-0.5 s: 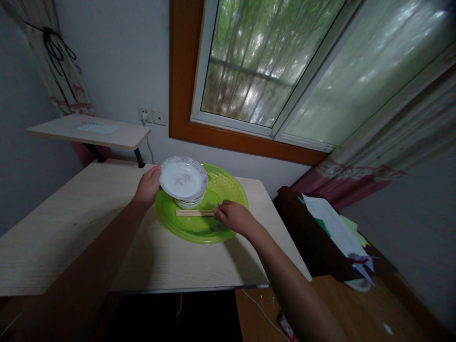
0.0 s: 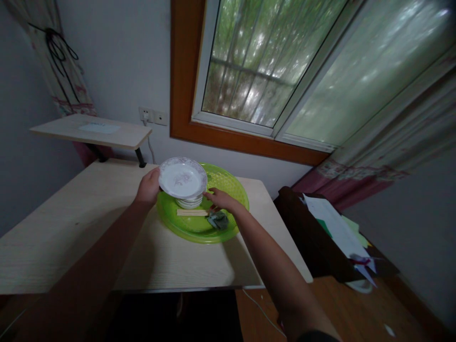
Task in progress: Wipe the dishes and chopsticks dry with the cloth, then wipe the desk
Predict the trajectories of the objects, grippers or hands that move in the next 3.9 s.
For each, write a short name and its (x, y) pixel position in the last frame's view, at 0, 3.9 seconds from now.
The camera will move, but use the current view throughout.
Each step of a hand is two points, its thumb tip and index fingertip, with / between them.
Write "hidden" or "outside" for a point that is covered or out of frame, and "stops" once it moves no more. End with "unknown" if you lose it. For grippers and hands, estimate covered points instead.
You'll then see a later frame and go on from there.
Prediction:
white patterned plate: (183, 178) (198, 199)
stack of white bowls: (190, 199) (202, 187)
left hand: (162, 166)/(168, 171) (186, 173)/(189, 172)

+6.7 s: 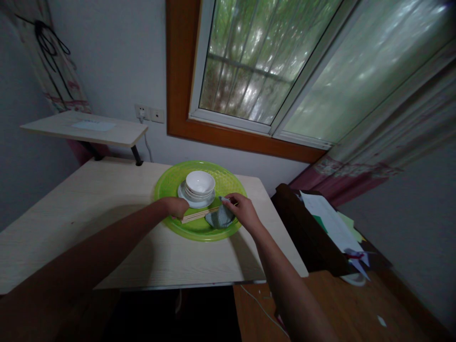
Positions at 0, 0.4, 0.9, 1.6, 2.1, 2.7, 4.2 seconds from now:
gray cloth: (221, 216) (220, 214) (222, 213) (226, 201) (211, 189) (205, 187) (201, 187)
pair of wooden chopsticks: (199, 214) (196, 216) (198, 210) (192, 192) (193, 179) stops
left hand: (179, 220)/(177, 221) (178, 222)/(178, 219) (181, 213)/(186, 213) (183, 175)/(177, 176) (186, 170)/(180, 171) (189, 178)/(186, 181) (187, 179)/(184, 184)
right hand: (224, 202)/(225, 199) (224, 201)/(224, 197) (228, 195)/(233, 195) (230, 181)/(236, 177) (208, 183)/(207, 181) stops

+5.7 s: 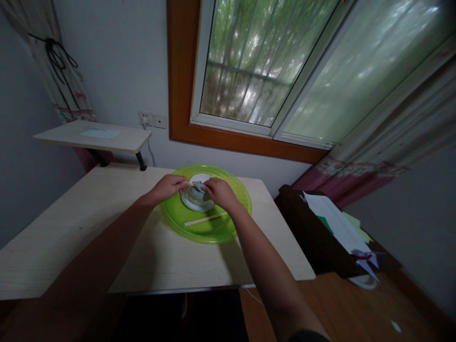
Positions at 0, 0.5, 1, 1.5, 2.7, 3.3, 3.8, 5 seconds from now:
gray cloth: (199, 190) (224, 194) (218, 186) (207, 192) (210, 194) (202, 193) (210, 195) (214, 199)
left hand: (189, 184)/(185, 191) (174, 180)/(172, 186) (178, 185)/(181, 186) (185, 184)/(189, 182) (180, 183)/(178, 186) (189, 187)/(188, 191) (183, 183)/(181, 187) (180, 174)/(177, 177)
right hand: (203, 188)/(203, 189) (232, 189)/(229, 191) (222, 182)/(220, 184) (209, 192)/(207, 193) (213, 195)/(209, 193) (206, 195)/(202, 192) (213, 196)/(209, 194) (215, 202)/(211, 199)

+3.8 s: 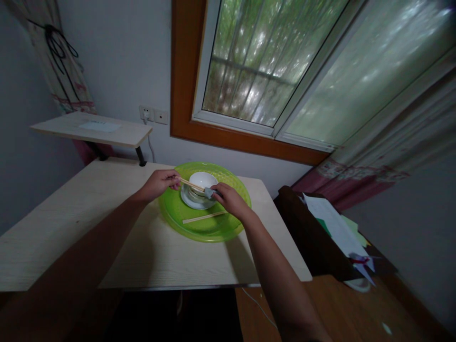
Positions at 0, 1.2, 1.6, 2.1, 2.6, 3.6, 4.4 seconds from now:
gray cloth: (209, 193) (213, 197) (204, 205) (203, 201) (221, 205) (231, 192) (213, 204)
pair of wooden chopsticks: (192, 184) (190, 181) (190, 182) (193, 173) (197, 167) (201, 194) (201, 191)
left hand: (183, 180)/(181, 184) (180, 171)/(177, 173) (184, 167)/(180, 169) (198, 176)/(198, 176) (194, 174)/(196, 176) (196, 194)/(195, 195) (197, 192)/(195, 194)
right hand: (213, 194)/(209, 192) (215, 200)/(211, 197) (206, 208)/(202, 205) (203, 203)/(200, 200) (218, 193)/(222, 188) (230, 181)/(233, 181) (212, 195)/(210, 193)

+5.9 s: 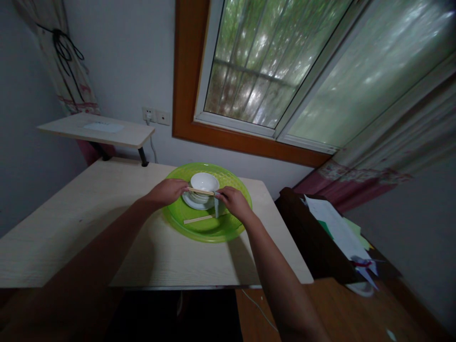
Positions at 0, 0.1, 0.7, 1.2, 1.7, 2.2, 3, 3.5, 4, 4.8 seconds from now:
gray cloth: (218, 204) (219, 204) (211, 204) (219, 205) (206, 204) (218, 203) (208, 203) (216, 202) (207, 202) (207, 202)
left hand: (186, 189)/(184, 193) (187, 189)/(185, 194) (192, 191)/(192, 195) (187, 189)/(186, 194) (196, 193)/(195, 198) (183, 188)/(180, 193) (194, 191)/(192, 195) (189, 187)/(186, 193) stops
right hand: (216, 195)/(215, 195) (216, 195)/(215, 195) (207, 195)/(205, 194) (216, 195)/(214, 195) (200, 195)/(199, 194) (216, 194)/(215, 193) (205, 194)/(203, 193) (215, 193)/(213, 192) (204, 191)/(203, 190) (204, 193)/(203, 192)

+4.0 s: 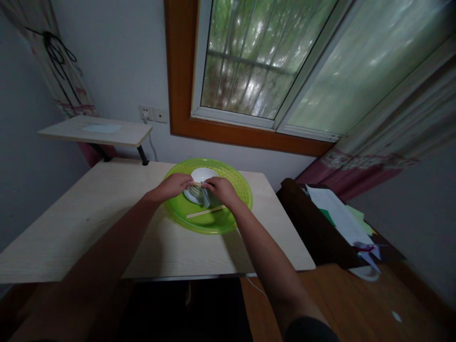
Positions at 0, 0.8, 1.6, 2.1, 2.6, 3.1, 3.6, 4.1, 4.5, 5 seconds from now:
gray cloth: (207, 196) (208, 196) (209, 195) (217, 193) (211, 195) (215, 195) (207, 196) (213, 194) (205, 194) (216, 196)
right hand: (204, 186)/(203, 185) (204, 188)/(203, 186) (205, 187)/(204, 185) (216, 185)/(214, 184) (208, 186)/(206, 185) (211, 186)/(210, 185) (204, 186)/(202, 185) (212, 185)/(210, 184) (202, 185)/(200, 184) (214, 188)/(212, 187)

